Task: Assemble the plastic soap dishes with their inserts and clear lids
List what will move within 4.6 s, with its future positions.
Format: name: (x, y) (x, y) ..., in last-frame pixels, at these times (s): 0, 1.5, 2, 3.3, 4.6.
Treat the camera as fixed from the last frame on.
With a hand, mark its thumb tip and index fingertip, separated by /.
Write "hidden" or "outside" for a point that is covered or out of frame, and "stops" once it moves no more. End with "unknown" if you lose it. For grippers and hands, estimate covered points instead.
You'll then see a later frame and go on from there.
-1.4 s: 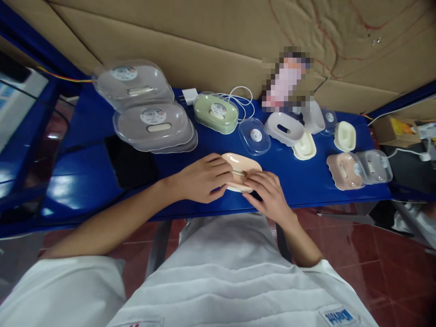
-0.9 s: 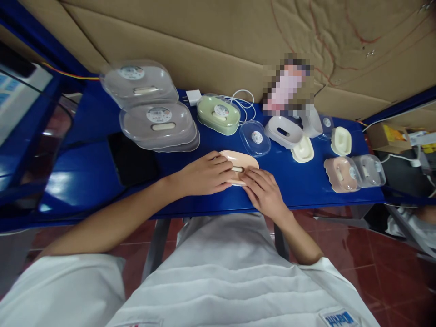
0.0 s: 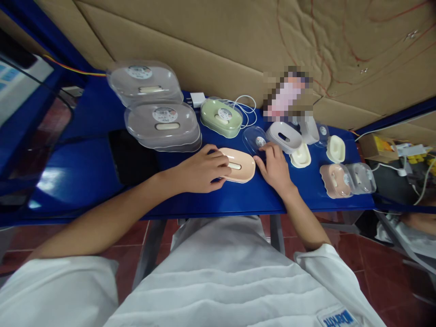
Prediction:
peach soap dish: (235, 165) (242, 153) (221, 105) (224, 107) (224, 107)
clear lid with round sticker: (257, 141) (245, 150) (223, 100) stops
pale lavender soap dish: (284, 136) (284, 136) (284, 136) (248, 155) (243, 164)
cream soap dish insert: (300, 155) (300, 155) (300, 155) (281, 154) (243, 165)
left hand: (224, 176)/(226, 176) (231, 174)/(242, 169) (229, 172)/(231, 171) (235, 173)/(242, 163) (231, 177)/(237, 175)
right hand: (255, 157)/(257, 149) (247, 171)/(248, 149) (221, 123)/(226, 96) (278, 172)/(274, 163) (254, 181)/(249, 170)

